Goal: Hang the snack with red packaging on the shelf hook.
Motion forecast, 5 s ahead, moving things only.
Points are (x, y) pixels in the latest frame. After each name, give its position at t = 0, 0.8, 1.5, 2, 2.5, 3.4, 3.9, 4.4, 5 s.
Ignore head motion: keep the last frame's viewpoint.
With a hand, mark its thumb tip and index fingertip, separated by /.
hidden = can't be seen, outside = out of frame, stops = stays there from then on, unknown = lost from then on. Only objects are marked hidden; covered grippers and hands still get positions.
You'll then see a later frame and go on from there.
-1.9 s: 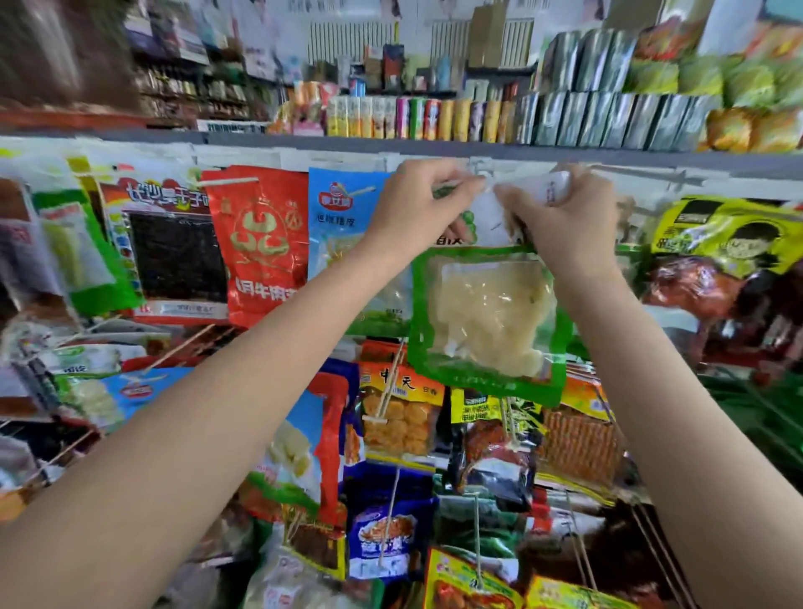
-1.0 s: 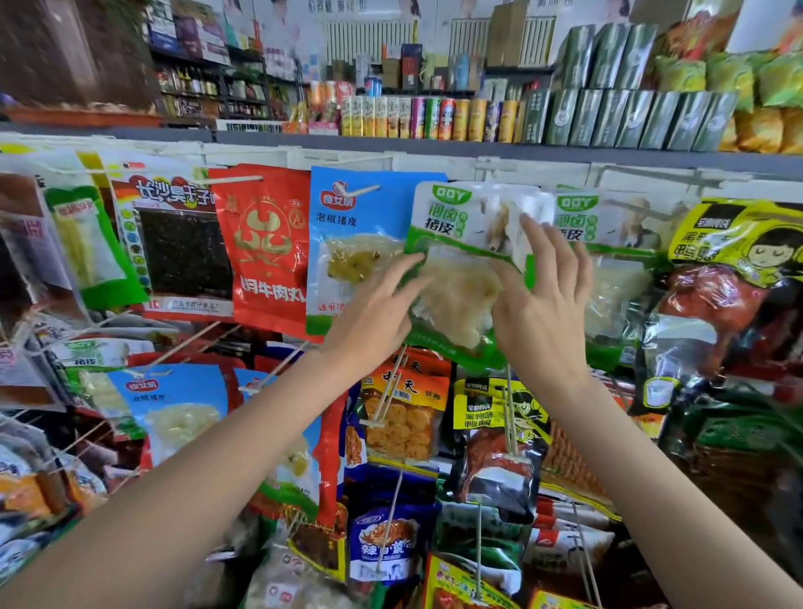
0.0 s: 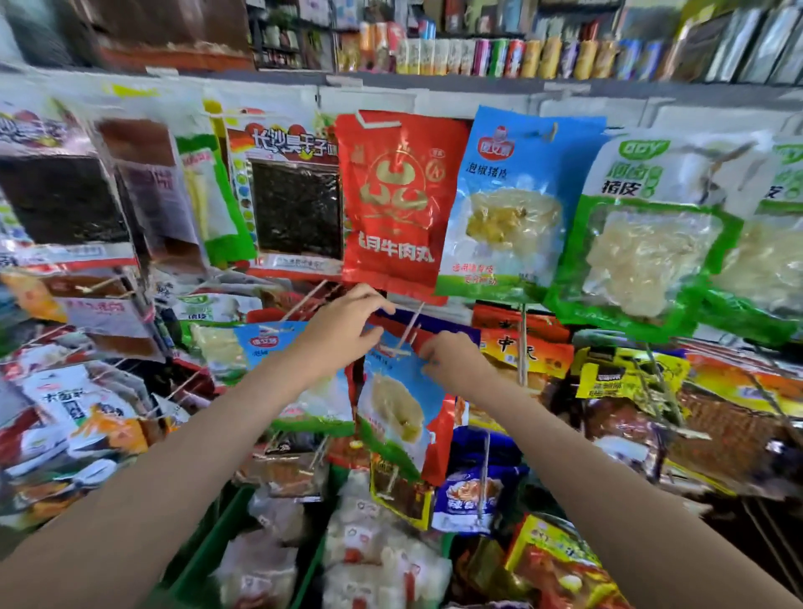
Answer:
blue pickled pork skin packet: (397, 406) (523, 275) (516, 216) (520, 205) (520, 205) (520, 205) (520, 205) (520, 205) hidden
blue pickled pork skin packet: (301, 383) (301, 383) (301, 383) (301, 383) (280, 375) (357, 321) (526, 234) (537, 237) (522, 217)
left hand: (380, 328)/(393, 312) (507, 150)/(503, 159) (501, 163)/(497, 126) (421, 246)/(430, 197) (215, 300)/(234, 288) (335, 223)/(330, 235) (507, 122)/(502, 139) (511, 129)/(510, 141) (415, 255)/(440, 235)
right hand: (429, 366)/(424, 365) (600, 158)/(591, 160) (605, 164)/(612, 107) (503, 267)/(486, 248) (315, 336)/(315, 304) (386, 236)/(381, 237) (573, 124)/(579, 130) (578, 132)/(581, 129) (494, 264)/(470, 238)

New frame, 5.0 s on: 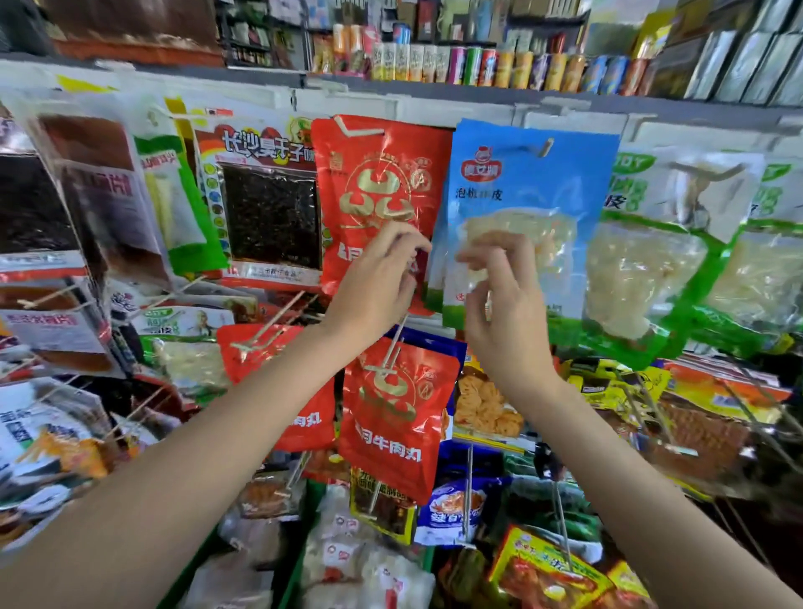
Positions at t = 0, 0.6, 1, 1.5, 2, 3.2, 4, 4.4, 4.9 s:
red beef ball packet: (395, 417) (352, 419) (320, 464) (276, 234) (301, 227) (333, 228) (351, 210) stops
red beef ball packet: (279, 383) (279, 383) (279, 383) (279, 383) (279, 383) (279, 383) (279, 389) (262, 403) (302, 359)
left hand: (402, 271)/(428, 249) (327, 353)/(349, 333) (356, 342)/(350, 343) (313, 110)/(314, 116) (334, 109)/(325, 108) (339, 124)/(344, 135) (226, 314)/(245, 300) (220, 318)/(230, 311) (268, 216)/(258, 246)
right hand: (487, 282)/(463, 255) (404, 381)/(399, 384) (387, 347)/(377, 355) (336, 112)/(329, 120) (342, 106)/(342, 117) (353, 124)/(355, 135) (309, 357)/(306, 314) (273, 352)/(276, 371) (302, 264)/(329, 282)

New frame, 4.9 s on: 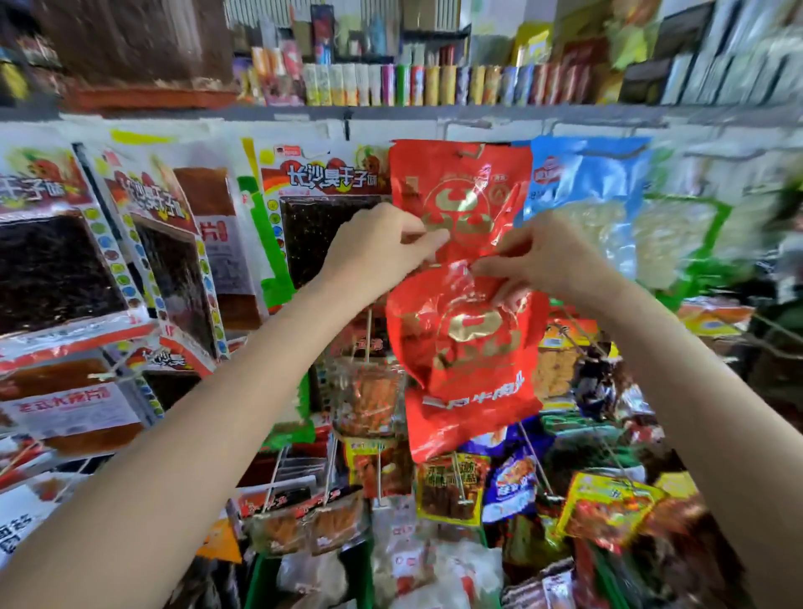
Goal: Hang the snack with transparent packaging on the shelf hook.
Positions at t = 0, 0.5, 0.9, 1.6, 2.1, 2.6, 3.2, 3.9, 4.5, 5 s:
red beef ball packet: (467, 352) (456, 237) (463, 258) (453, 238) (484, 236) stops
black stinky tofu packet: (169, 264) (169, 264) (169, 264) (169, 264) (179, 277) (160, 274) (339, 277) (339, 257) (350, 233) (350, 233)
left hand: (451, 232)/(433, 260) (446, 135)/(440, 154) (444, 159)/(441, 179) (385, 228)/(387, 175) (145, 257)/(139, 207) (62, 182)/(44, 102) (304, 202)/(319, 154) (324, 214)/(327, 169) (152, 242)/(164, 216) outside
right hand: (470, 269)/(489, 280) (483, 138)/(495, 154) (481, 159)/(490, 172) (442, 227)/(441, 199) (139, 211)/(180, 191) (153, 80)/(166, 121) (371, 158)/(354, 162) (365, 196)/(367, 147) (191, 223)/(163, 229) outside

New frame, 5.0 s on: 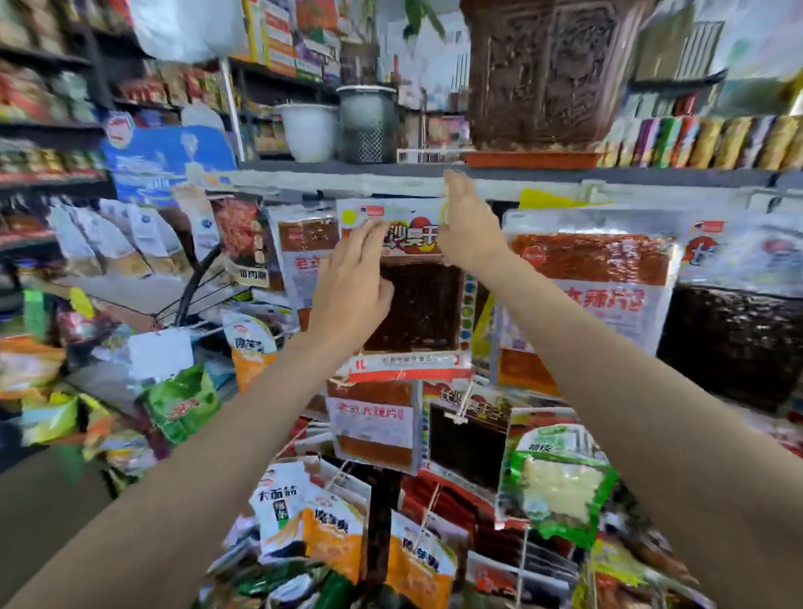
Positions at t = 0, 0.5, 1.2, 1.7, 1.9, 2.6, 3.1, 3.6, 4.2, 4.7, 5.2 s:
black stinky tofu packet: (408, 291) (418, 302) (795, 417) (760, 361) (726, 343) (727, 333) stops
black pork jerky packet: (245, 241) (245, 241) (245, 241) (245, 241) (245, 241) (245, 241) (245, 241) (238, 237) (214, 248) (308, 302) (431, 263)
left hand: (377, 275)/(381, 221) (377, 234)/(393, 182) outside (720, 265)/(766, 214) (674, 329)/(720, 303) (400, 297)/(414, 278) (306, 286)/(321, 257) (213, 256)/(213, 225) (133, 204)/(153, 183) (252, 234)/(261, 238) (375, 189)/(385, 195)
right hand: (451, 224)/(452, 171) (420, 172)/(415, 179) outside outside (785, 304)/outside (450, 248)/(437, 202) (419, 207)/(414, 185) (239, 241)/(234, 209) (181, 193)/(188, 205) (294, 235)/(296, 253) (444, 188)/(427, 204)

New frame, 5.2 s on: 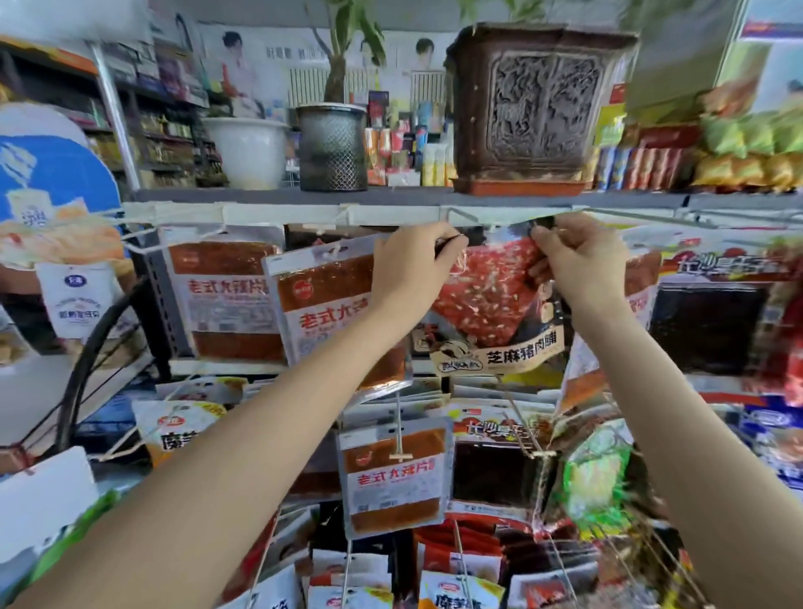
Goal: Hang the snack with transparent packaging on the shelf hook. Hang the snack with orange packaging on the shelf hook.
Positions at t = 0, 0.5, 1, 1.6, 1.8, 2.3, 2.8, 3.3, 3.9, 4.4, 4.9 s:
black pork jerky packet: (492, 299) (461, 298) (466, 284) stops
clear orange spicy sheet packet: (336, 320) (336, 320) (339, 316) (249, 363) (175, 407) (112, 347) (98, 353) (157, 325) (209, 297) stops
clear orange spicy sheet packet: (300, 452) (300, 452) (300, 452) (300, 452) (300, 452) (300, 452) (300, 452) (300, 452) (300, 452) (292, 445) (285, 542)
left hand: (467, 227)/(462, 232) (409, 295)/(434, 256) (338, 332)/(346, 300) (246, 266)/(242, 308) (179, 275)/(180, 321) (44, 233)/(65, 272) (66, 288)/(37, 255) (156, 321)/(147, 260) (211, 370)/(231, 337) (214, 419)/(238, 390) (222, 425)/(243, 403)
right hand: (540, 223)/(546, 242) (485, 297)/(471, 263) (419, 294)/(416, 269) (331, 250)/(329, 257) (271, 270)/(254, 276) (140, 228)/(139, 240) (142, 247)/(132, 257) (182, 236)/(171, 244) (285, 357)/(271, 353) (306, 418)/(308, 397) (275, 457)/(289, 463)

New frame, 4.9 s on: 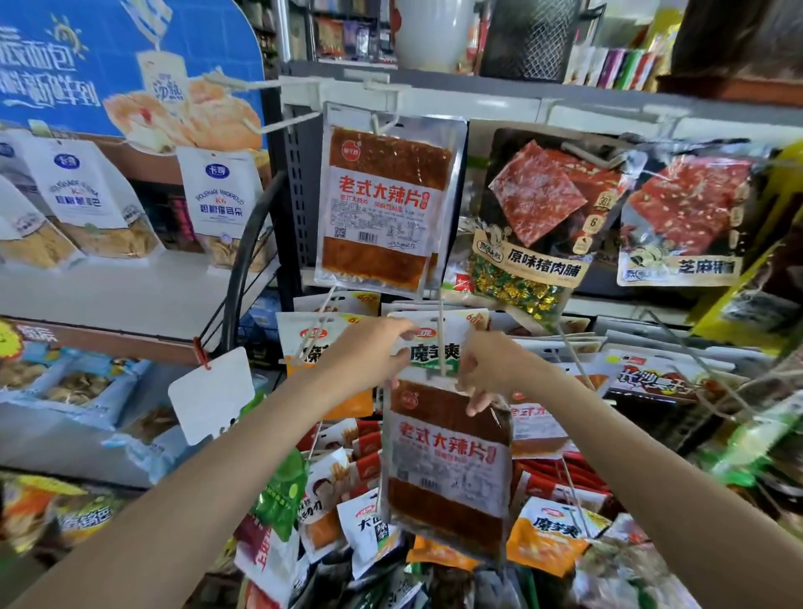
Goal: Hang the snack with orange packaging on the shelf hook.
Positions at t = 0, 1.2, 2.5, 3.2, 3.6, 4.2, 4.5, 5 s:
clear orange spicy sheet packet: (447, 462) (385, 203) (410, 208) hidden hidden hidden hidden hidden
clear orange spicy sheet packet: (546, 421) (546, 421) (555, 420) (429, 288) (374, 227) (398, 203) stops
left hand: (413, 346)/(424, 325) (375, 209)/(388, 140) (561, 396)/(557, 395) (383, 190)/(377, 144) (348, 199)/(369, 124) (395, 227)/(402, 174) (479, 282)/(490, 262) (539, 380)/(534, 363)
right hand: (461, 385)/(471, 392) (420, 162)/(413, 136) (610, 396)/(605, 397) (456, 172)/(479, 167) (399, 108)/(399, 118) (426, 173)/(418, 113) (537, 280)/(506, 292) (592, 378)/(578, 362)

